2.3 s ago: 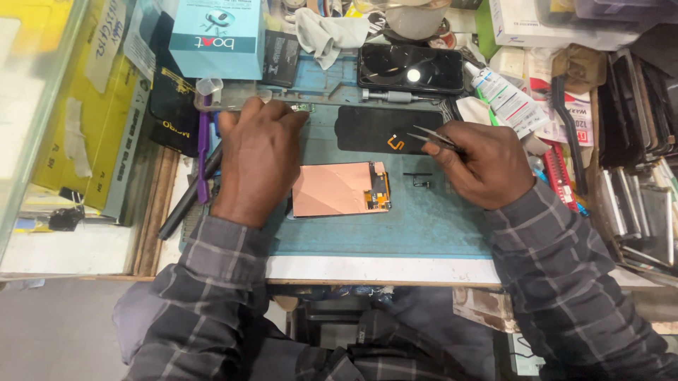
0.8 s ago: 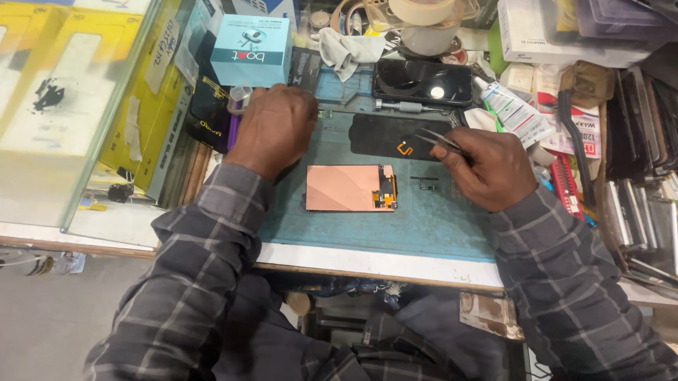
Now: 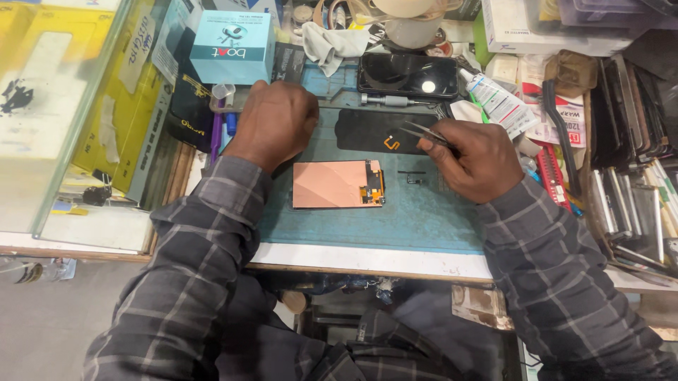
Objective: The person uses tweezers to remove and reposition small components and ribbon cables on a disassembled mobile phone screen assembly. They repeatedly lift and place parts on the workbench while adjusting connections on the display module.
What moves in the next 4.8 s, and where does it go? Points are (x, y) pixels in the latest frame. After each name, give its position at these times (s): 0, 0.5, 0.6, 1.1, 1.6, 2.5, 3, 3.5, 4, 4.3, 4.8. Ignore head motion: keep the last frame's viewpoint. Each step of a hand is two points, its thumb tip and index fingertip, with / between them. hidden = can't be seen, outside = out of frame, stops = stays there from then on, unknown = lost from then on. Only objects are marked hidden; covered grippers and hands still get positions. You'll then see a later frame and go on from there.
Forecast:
metal tweezers: (429, 134) (428, 133) (429, 133) (428, 133) (432, 129) (429, 124) (426, 122) (423, 122) stops
left hand: (307, 119)/(307, 123) (316, 119)/(311, 121) (318, 117)/(312, 121) (322, 115)/(317, 118) (277, 67)/(271, 66) outside outside (276, 135)/(258, 128) (242, 113)/(244, 115) (264, 129)/(260, 138) (281, 150)/(262, 130)
right hand: (422, 143)/(433, 146) (425, 142)/(428, 143) (424, 143)/(429, 144) (422, 142)/(435, 145) (425, 138)/(436, 142) (421, 134)/(426, 137) (419, 134)/(431, 139) (423, 134)/(424, 134) stops

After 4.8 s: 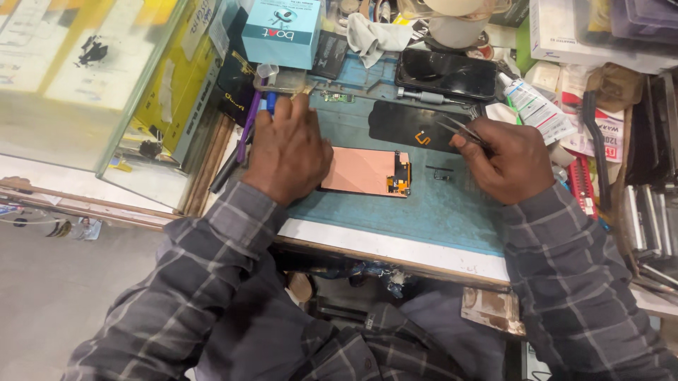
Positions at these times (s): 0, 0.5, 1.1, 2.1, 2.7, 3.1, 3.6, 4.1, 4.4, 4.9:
left hand: (324, 139)/(307, 118) (329, 142)/(326, 116) (338, 125)/(345, 118) (340, 97)/(340, 98) (45, 25)/(37, 25) (57, 28)/(50, 27) (33, 27)/(36, 34) (36, 50)/(33, 50) (44, 60)/(35, 53) (249, 141)/(237, 107)

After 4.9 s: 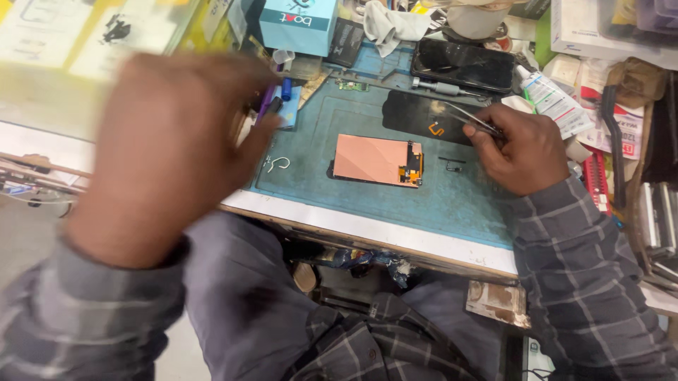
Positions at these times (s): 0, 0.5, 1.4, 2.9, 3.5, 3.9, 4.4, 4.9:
metal tweezers: (476, 121) (478, 125) (496, 119) (488, 124) (489, 123) (485, 125) stops
left hand: (266, 125)/(256, 90) (386, 128)/(377, 123) (455, 254)/(456, 178) (464, 267)/(452, 178) stops

